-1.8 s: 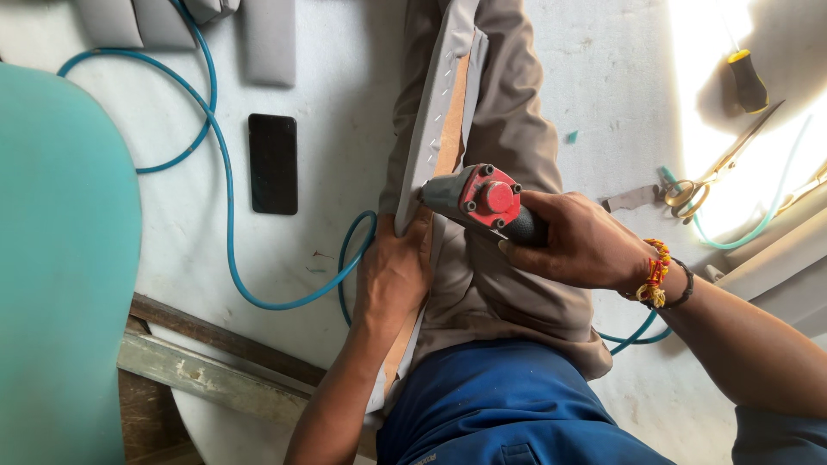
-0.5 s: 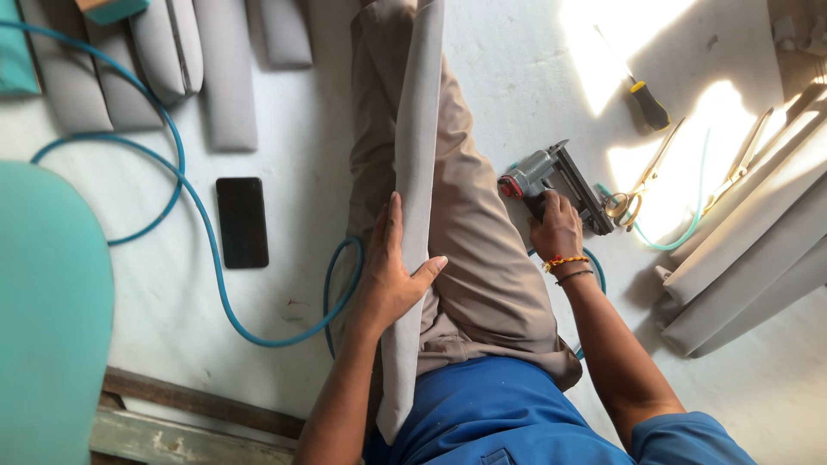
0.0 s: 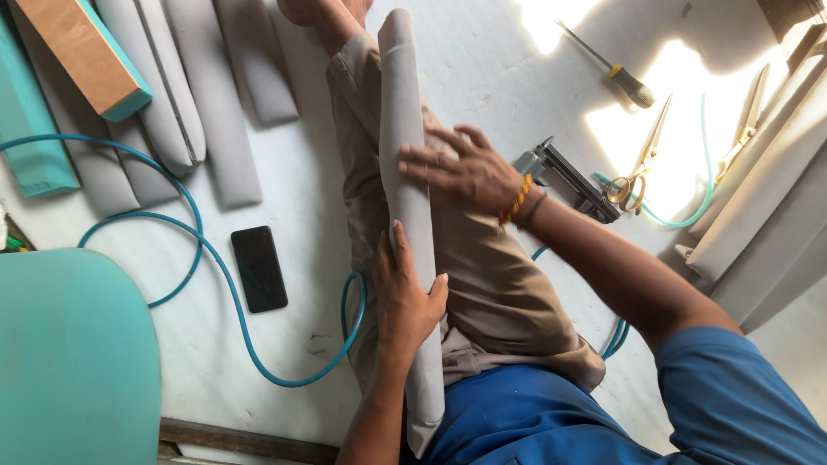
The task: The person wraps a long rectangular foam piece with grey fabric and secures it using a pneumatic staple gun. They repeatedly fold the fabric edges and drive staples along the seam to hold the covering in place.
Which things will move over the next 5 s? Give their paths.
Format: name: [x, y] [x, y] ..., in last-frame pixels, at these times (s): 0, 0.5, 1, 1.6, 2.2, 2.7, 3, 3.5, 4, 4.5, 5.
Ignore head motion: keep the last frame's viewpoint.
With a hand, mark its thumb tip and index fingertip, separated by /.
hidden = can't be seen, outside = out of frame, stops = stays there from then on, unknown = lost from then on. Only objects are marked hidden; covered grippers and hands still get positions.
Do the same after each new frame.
long grey fabric-wrapped foam board: [410, 220] [404, 230] [408, 210] [392, 232] [417, 264] [402, 276] [404, 277] [406, 275] [410, 271] [410, 254] [414, 252]
left hand: [443, 275]/[391, 220] [435, 274]/[384, 217] [388, 252]/[390, 205] [360, 274]/[386, 253] [388, 260]/[420, 247] [364, 276]/[390, 245] [373, 279]/[392, 244] [370, 274]/[388, 242] [376, 273]/[386, 243] [390, 263]/[387, 237] [380, 259]/[386, 231]
right hand: [432, 200]/[400, 169] [449, 83]/[441, 44] [426, 262]/[420, 231] [410, 301]/[405, 261] [424, 291]/[420, 255] [420, 318]/[412, 265] [424, 330]/[412, 257] [424, 332]/[410, 260] [427, 332]/[413, 261] [431, 327]/[415, 252] [420, 274]/[426, 258]

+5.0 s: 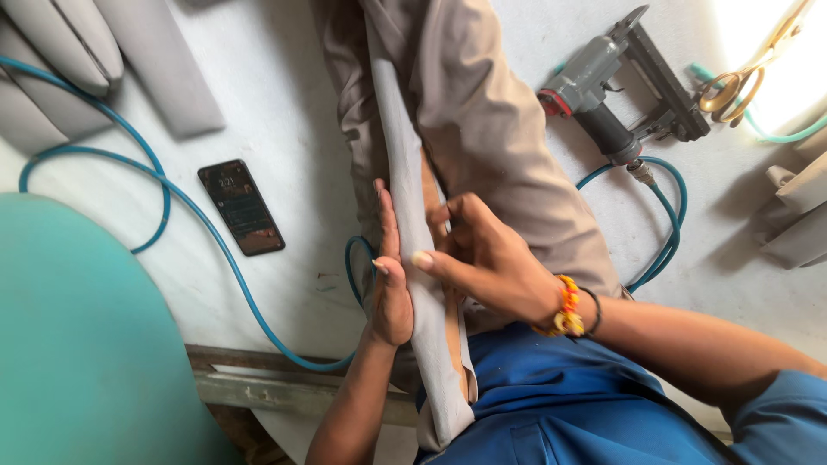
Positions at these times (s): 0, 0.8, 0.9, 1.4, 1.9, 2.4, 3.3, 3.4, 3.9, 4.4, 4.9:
long grey fabric-wrapped foam board: [419, 232] [414, 208] [416, 207] [412, 203] [417, 199] [416, 210] [425, 217] stops
grey and red pneumatic staple gun: [620, 88] [620, 88] [620, 88] [620, 88] [620, 88] [620, 88] [565, 155] [526, 166] [501, 170] [535, 172] [562, 133]
left hand: [371, 267]/[381, 191] [413, 231]/[396, 175] [420, 227]/[397, 174] [375, 213]/[368, 157] [434, 223]/[417, 168] [429, 226]/[420, 169] [423, 231]/[426, 177] [422, 233]/[426, 178] [420, 232]/[428, 181] [426, 222]/[390, 166] [427, 220]/[388, 164]
right hand: [427, 264]/[435, 231] [446, 229]/[433, 206] [446, 228]/[432, 206] [437, 229]/[425, 207] [446, 233]/[429, 209] [573, 139]/[580, 129] [601, 223]/[573, 189] [560, 220]/[532, 192] [533, 212]/[518, 188] [563, 220]/[536, 197] [591, 192]/[565, 133]

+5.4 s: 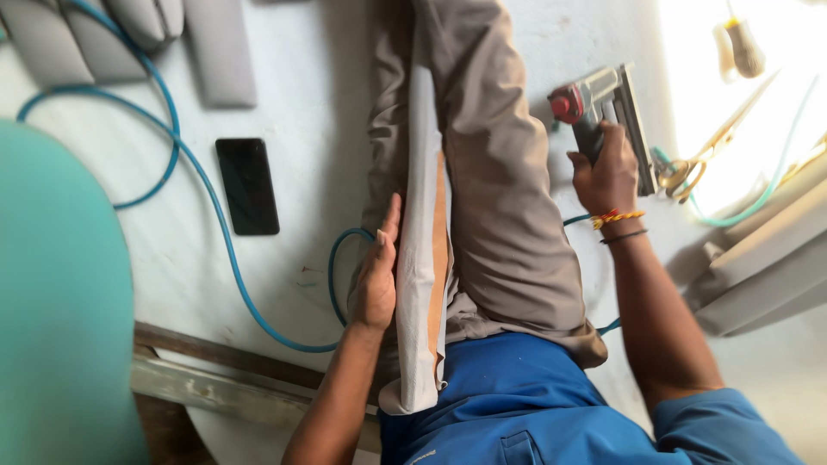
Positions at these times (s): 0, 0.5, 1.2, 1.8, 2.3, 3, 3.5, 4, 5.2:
grey and red pneumatic staple gun: [601, 123] [586, 129] [586, 129] [586, 129] [586, 129] [631, 200] [522, 201] [512, 201] [592, 113]
left hand: [379, 231]/[397, 195] [368, 249]/[386, 207] [392, 244]/[393, 200] [423, 249]/[413, 200] [416, 257]/[418, 203] [416, 254]/[416, 203] [417, 252]/[413, 202] [415, 254]/[412, 203] [402, 254]/[385, 209]
right hand: [569, 153]/[600, 124] [457, 259]/[456, 237] [423, 278]/[421, 269] [432, 269]/[430, 263] [550, 162]/[581, 155] [628, 256]/[615, 223] [524, 255]/[498, 223] [521, 256]/[493, 224] [569, 134]/[596, 93]

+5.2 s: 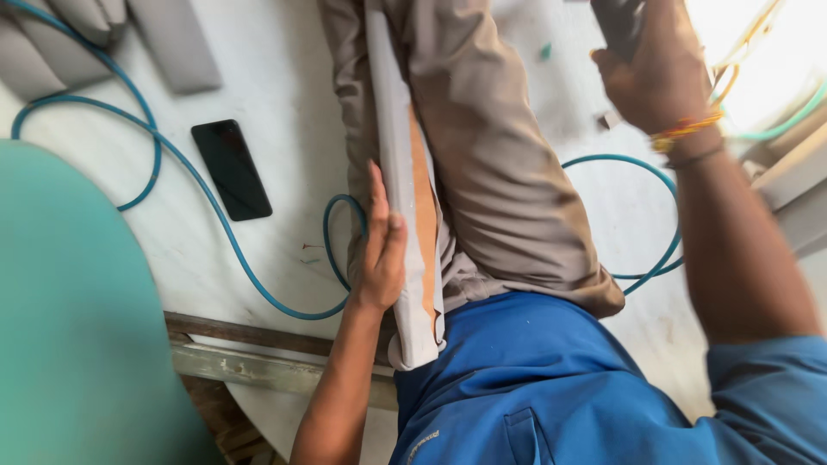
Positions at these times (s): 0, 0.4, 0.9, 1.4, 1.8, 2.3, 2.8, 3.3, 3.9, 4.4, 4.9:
long grey fabric-wrapped foam board: [408, 181] [402, 165] [408, 168] [409, 174] [409, 169] [410, 154] [410, 151] [412, 146] [410, 142] [410, 142] [418, 143]
grey and red pneumatic staple gun: [623, 19] [608, 12] [640, 28] [640, 28] [640, 28] [640, 28] [617, 19] [712, 21] [477, 196] [490, 172] [723, 74]
left hand: [396, 217]/[375, 166] [356, 246]/[375, 189] [362, 236]/[376, 185] [397, 238]/[387, 182] [429, 239]/[406, 180] [424, 241]/[416, 189] [420, 237]/[412, 184] [421, 238]/[420, 184] [425, 227]/[422, 190] [421, 233]/[426, 184] [430, 225]/[388, 173]
right hand: [593, 52]/outside [573, 60]/[600, 17] [412, 258]/[415, 234] [434, 256]/[432, 249] [438, 255]/[434, 248] [428, 246]/[423, 241] [604, 53]/[637, 29] [677, 75]/[695, 45] [519, 244]/[496, 202] [536, 220]/[510, 167] [679, 135]/[710, 82]

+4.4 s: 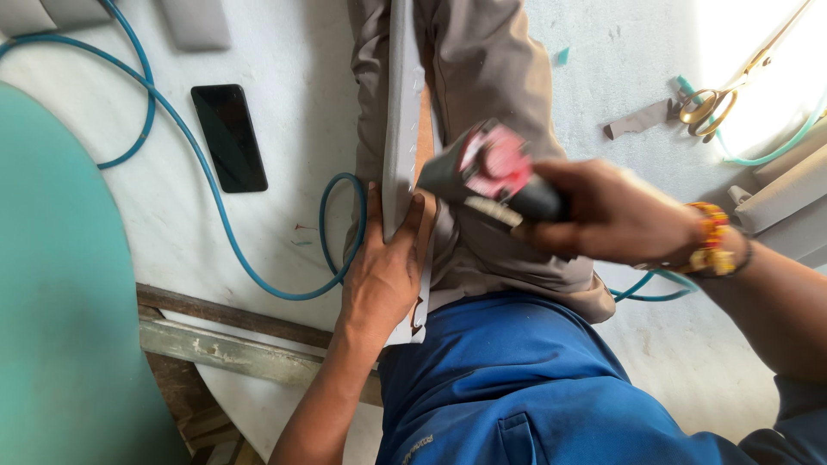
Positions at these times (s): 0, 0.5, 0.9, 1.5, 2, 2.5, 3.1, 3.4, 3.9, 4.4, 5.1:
long grey fabric-wrapped foam board: [408, 152] [418, 154] [415, 155] [412, 155] [413, 168] [412, 159] [421, 159] [420, 152] [424, 150] [422, 146] [423, 137]
grey and red pneumatic staple gun: [495, 183] [706, 113] [486, 229] [639, 71] [621, 35] [616, 45] [616, 45] [616, 45] [616, 45] [616, 45] [627, 36]
left hand: [412, 243]/[421, 195] [423, 236]/[386, 180] [421, 232]/[387, 179] [429, 237]/[375, 182] [441, 347]/[390, 236] [433, 347]/[376, 220] [451, 324]/[386, 218] [439, 312]/[381, 215] [430, 312]/[394, 215] [434, 304]/[417, 217] [433, 295]/[431, 216]
right hand: [532, 235]/[508, 183] [662, 166]/[690, 121] [530, 281]/[510, 244] [610, 127]/[642, 72] [591, 63]/[610, 25] [435, 247]/[427, 249] [429, 247]/[427, 249] [433, 251]/[427, 255] [437, 249]/[432, 261] [433, 249]/[432, 263] [583, 71]/[617, 48]

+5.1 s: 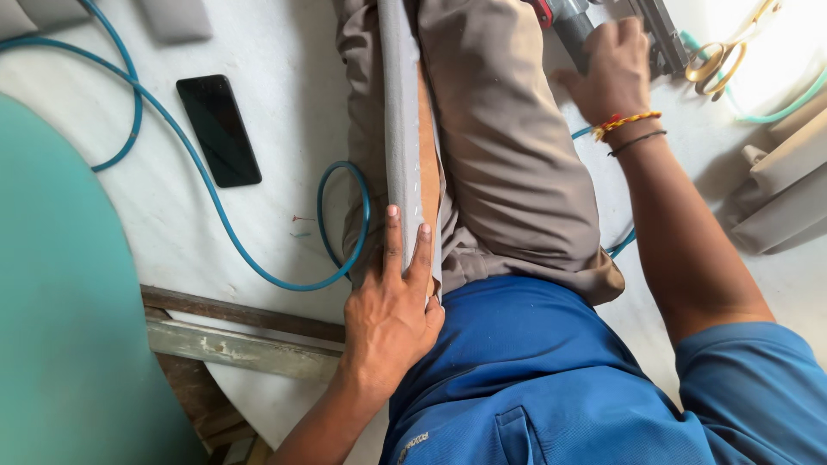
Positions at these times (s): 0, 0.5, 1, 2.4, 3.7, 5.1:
grey and red pneumatic staple gun: [605, 32] [736, 58] [485, 240] [486, 211] [495, 258] [638, 76]
left hand: [430, 302]/[423, 223] [428, 301]/[423, 226] [427, 299]/[419, 235] [422, 296]/[414, 248] [433, 299]/[413, 255] [476, 330]/[385, 271]
right hand: [565, 69]/[597, 44] [721, 104]/[747, 90] [530, 283]/[506, 248] [520, 263]/[495, 226] [551, 310]/[552, 285] [619, 93]/[634, 69]

